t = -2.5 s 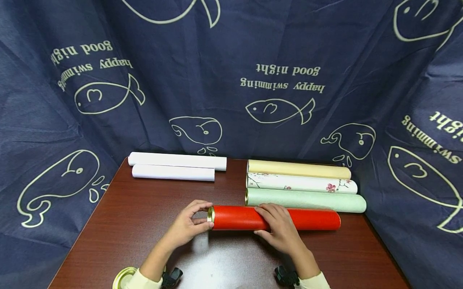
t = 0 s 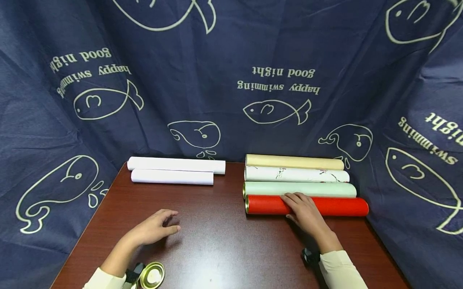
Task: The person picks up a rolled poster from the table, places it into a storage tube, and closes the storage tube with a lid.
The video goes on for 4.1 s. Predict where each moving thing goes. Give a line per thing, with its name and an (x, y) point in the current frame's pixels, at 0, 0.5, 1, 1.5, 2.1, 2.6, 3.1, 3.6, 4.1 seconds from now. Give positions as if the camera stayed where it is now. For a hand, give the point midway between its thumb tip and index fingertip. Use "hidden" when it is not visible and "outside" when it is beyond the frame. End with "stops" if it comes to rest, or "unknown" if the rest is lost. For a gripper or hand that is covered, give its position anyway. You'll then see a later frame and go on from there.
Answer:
white floral tube: (297, 175) (297, 175) (297, 175) (297, 175) (297, 175) (297, 175) (293, 175) (289, 176) (284, 176)
left hand: (182, 221) (182, 214) (177, 196) (176, 188) (172, 175) (175, 176) (178, 177) (177, 181) (176, 185)
right hand: (289, 207) (288, 207) (294, 201) (294, 202) (293, 183) (289, 171) (280, 174) (276, 177) (270, 178)

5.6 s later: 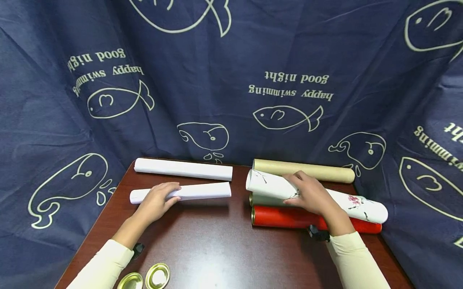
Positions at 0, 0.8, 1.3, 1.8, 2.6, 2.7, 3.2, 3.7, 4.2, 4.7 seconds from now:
white floral tube: (311, 197) (313, 223) (306, 220) (300, 219) (296, 220) (296, 221) (293, 221) stops
short rolled white poster: (181, 193) (180, 204) (185, 203) (195, 206) (219, 213) (222, 213) (229, 214) (221, 219) stops
left hand: (184, 194) (183, 205) (188, 204) (200, 207) (227, 215) (230, 217) (235, 219) (200, 218) (198, 218) (218, 220)
right hand: (288, 191) (291, 219) (284, 218) (279, 218) (274, 221) (273, 221) (270, 221) stops

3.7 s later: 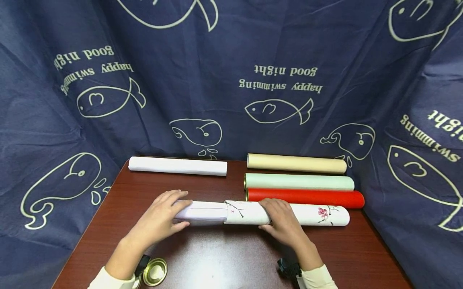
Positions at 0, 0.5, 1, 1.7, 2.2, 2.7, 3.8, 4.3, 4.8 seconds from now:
gold metal lid: (155, 272) (155, 272) (155, 272) (155, 272) (155, 272) (155, 272) (157, 268) (195, 232) (217, 216)
left hand: (195, 213) (192, 213) (212, 214) (228, 219) (217, 222) (181, 239) (170, 269) (204, 232) (222, 215)

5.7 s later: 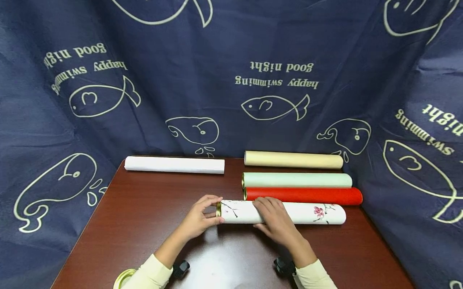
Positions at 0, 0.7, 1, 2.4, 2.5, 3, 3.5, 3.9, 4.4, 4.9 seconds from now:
white floral tube: (282, 213) (298, 198) (304, 198) stops
long rolled white poster: (174, 165) (174, 165) (174, 165) (175, 165) (176, 166) (176, 169) (165, 179) (165, 182) stops
gold metal lid: (218, 212) (239, 198) (246, 196) (246, 199) stops
left hand: (228, 211) (199, 200) (187, 185) (187, 168) (188, 168) (187, 169) (179, 178) (180, 184) (180, 187) (180, 189)
right hand: (258, 215) (274, 200) (280, 198) (291, 181) (291, 180) (289, 173) (285, 166) (278, 158) (277, 155) (270, 157)

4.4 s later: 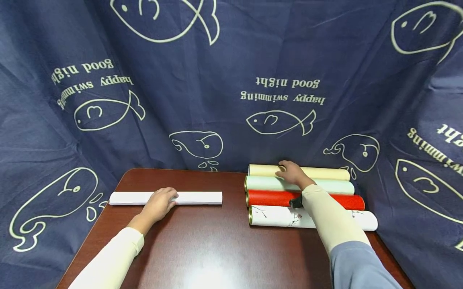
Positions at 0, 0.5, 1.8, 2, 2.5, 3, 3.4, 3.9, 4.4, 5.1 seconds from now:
pale yellow tube: (299, 172) (297, 172) (265, 173) (264, 173) (263, 173) (266, 166) (284, 166) (310, 188) (326, 221) (312, 232)
long rolled white poster: (166, 198) (166, 200) (165, 202) (165, 204) (165, 204) (164, 204) (165, 204) (167, 208) (165, 213) (168, 222)
left hand: (182, 201) (182, 203) (180, 205) (181, 205) (180, 207) (180, 207) (181, 206) (183, 208) (180, 216) (188, 225)
right hand: (282, 169) (275, 171) (240, 172) (239, 174) (238, 174) (238, 165) (254, 167) (276, 185) (288, 216) (278, 232)

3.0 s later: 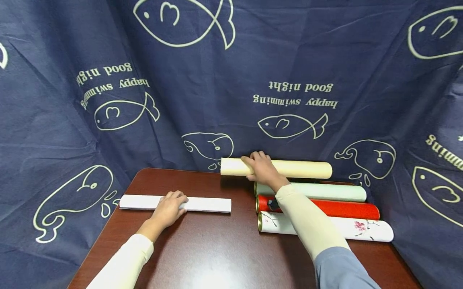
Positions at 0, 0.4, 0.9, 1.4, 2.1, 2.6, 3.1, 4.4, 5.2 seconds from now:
pale yellow tube: (276, 169) (295, 169) (322, 192) (338, 226) (324, 237) (316, 235) (311, 238) (308, 240) (306, 242)
long rolled white poster: (176, 204) (176, 203) (178, 207) (177, 212) (181, 220) (192, 225) (215, 229) (219, 233) (226, 235)
left hand: (190, 207) (191, 206) (193, 209) (192, 216) (200, 224) (219, 230) (239, 236) (187, 237) (194, 234)
right hand: (248, 168) (265, 170) (287, 188) (299, 220) (289, 235) (283, 235) (277, 237) (275, 240) (274, 242)

